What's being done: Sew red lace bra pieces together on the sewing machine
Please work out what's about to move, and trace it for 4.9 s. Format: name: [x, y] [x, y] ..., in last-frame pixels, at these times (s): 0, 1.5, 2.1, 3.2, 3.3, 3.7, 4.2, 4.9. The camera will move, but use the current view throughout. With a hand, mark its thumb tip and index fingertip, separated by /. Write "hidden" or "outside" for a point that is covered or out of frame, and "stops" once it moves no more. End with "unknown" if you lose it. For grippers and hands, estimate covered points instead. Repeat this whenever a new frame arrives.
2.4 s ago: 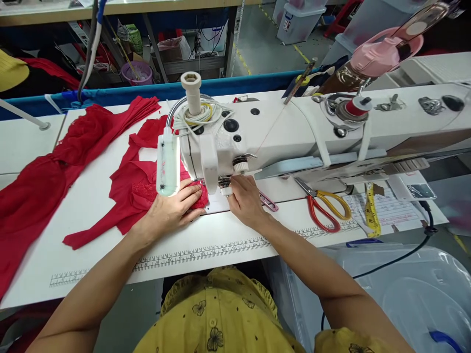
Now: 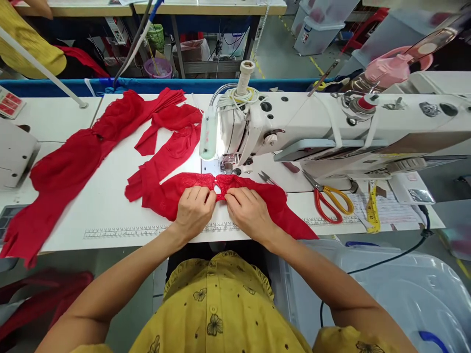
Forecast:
left hand: [215, 197]/[213, 197] [212, 198]/[214, 181] [217, 199]/[219, 179] [216, 200]/[219, 177] [217, 200]/[219, 176] [217, 200]/[220, 176] [216, 199]/[223, 187] [216, 200]/[223, 187]
right hand: [230, 200]/[226, 200] [225, 199]/[220, 182] [223, 201]/[221, 180] [223, 202]/[220, 179] [223, 202]/[220, 179] [224, 202]/[220, 179] [225, 202]/[221, 183] [229, 202]/[225, 197]

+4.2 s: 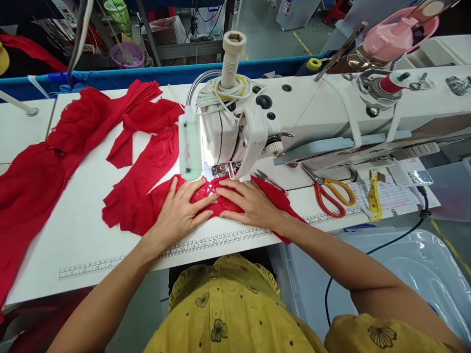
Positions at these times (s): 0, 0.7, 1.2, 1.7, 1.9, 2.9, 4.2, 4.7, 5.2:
red lace bra piece: [210, 198] [211, 200] [211, 202] [212, 196] [213, 196] [212, 196] [211, 198] [210, 200] [207, 213]
left hand: [211, 211]/[217, 195] [210, 212]/[217, 195] [208, 203]/[210, 191] [208, 204]/[214, 192] [209, 204]/[214, 191] [207, 202]/[210, 188] [207, 202]/[209, 189] [205, 203]/[206, 191] [216, 200]/[209, 210]
right hand: [221, 214]/[214, 193] [225, 214]/[220, 207] [220, 201]/[212, 192] [216, 206]/[213, 186] [216, 206]/[213, 186] [216, 206]/[215, 183] [216, 206]/[214, 185] [233, 186]/[231, 176] [219, 230]/[216, 227]

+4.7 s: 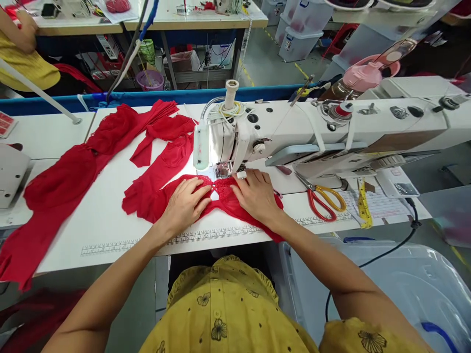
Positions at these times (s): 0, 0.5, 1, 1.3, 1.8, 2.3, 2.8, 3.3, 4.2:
red lace bra piece: [213, 196] [211, 202] [208, 207] [207, 206] [206, 205] stops
pink thread snips: [277, 193] [277, 193] [277, 193] [277, 193] [266, 185] [239, 196] [224, 201] [222, 200] [220, 198]
left hand: [209, 197]/[211, 189] [219, 190]/[212, 200] [214, 200]/[217, 203] [211, 196]/[207, 210] [210, 189]/[204, 200] [215, 194]/[214, 198] stops
right hand: [234, 185]/[233, 178] [220, 218]/[217, 216] [227, 204]/[218, 197] [225, 206]/[215, 200] [264, 190]/[260, 182] [244, 197]/[239, 198] [222, 203]/[227, 212] [219, 201]/[229, 213] [218, 197]/[222, 213]

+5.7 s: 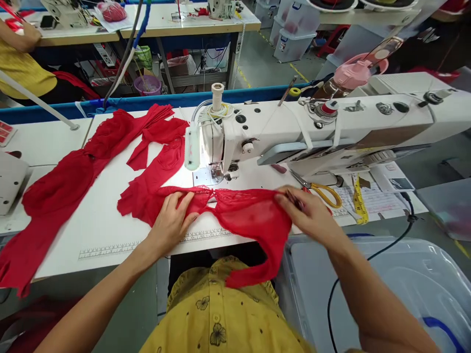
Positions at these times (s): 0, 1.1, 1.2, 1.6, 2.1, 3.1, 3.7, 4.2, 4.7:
red lace bra piece: [217, 206] [213, 198] [214, 198] [214, 198] [209, 200] [210, 195] stops
pink thread snips: [294, 200] [223, 211] [224, 211] [222, 212] [258, 173] [263, 170] stops
left hand: [196, 211]/[194, 194] [210, 203]/[213, 194] [209, 203]/[214, 194] [206, 203]/[214, 194] [198, 202]/[203, 196] [205, 201]/[211, 192] stops
right hand: [274, 198]/[271, 201] [231, 208]/[216, 199] [232, 208]/[216, 199] [230, 209]/[215, 199] [252, 177]/[259, 169] [214, 201]/[214, 189] stops

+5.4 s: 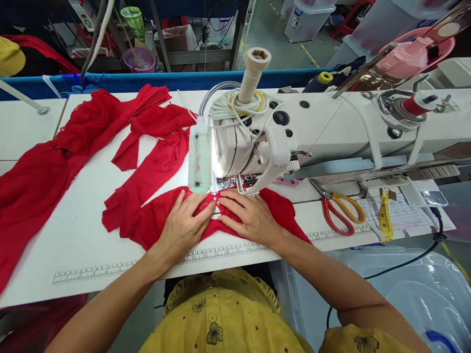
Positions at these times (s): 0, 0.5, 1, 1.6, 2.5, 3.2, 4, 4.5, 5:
red lace bra piece: [216, 208] [215, 207] [215, 207] [215, 207] [215, 208] [215, 209] [199, 241] [176, 262] [191, 264]
left hand: [208, 215]/[215, 204] [208, 214]/[213, 203] [208, 214]/[214, 203] [209, 214]/[213, 199] [208, 215]/[214, 205] [208, 216]/[214, 205] [214, 239]/[206, 249] [190, 260]/[194, 254] [188, 248]/[199, 242]
right hand: [221, 215]/[217, 201] [221, 215]/[217, 201] [221, 215]/[217, 201] [220, 216]/[220, 197] [219, 217]/[219, 200] [223, 215]/[222, 201] [202, 279]/[206, 268] [203, 260]/[200, 251] [220, 260]/[208, 260]

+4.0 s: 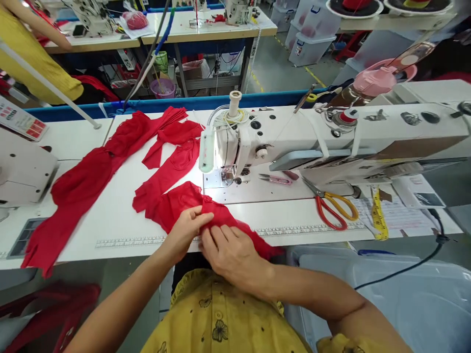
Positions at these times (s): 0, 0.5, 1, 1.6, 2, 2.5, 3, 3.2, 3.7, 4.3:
red lace bra piece: [206, 214] [188, 229] [199, 229] [201, 229] [195, 231] [196, 226] stops
left hand: [216, 210]/[211, 221] [198, 227]/[201, 226] [198, 220]/[206, 212] [199, 219]/[204, 219] [195, 225]/[202, 226] [203, 226]/[207, 229] [209, 225]/[214, 224] [206, 222]/[212, 222] [208, 236]/[214, 234] [208, 235]/[215, 237]
right hand: [207, 240]/[210, 235] [208, 232]/[206, 223] [221, 230]/[212, 226] [222, 227]/[215, 225] [212, 229]/[207, 231] [214, 231]/[216, 235] [220, 234]/[222, 239] [223, 233]/[224, 237] [223, 230]/[219, 233] [263, 191]/[260, 190]

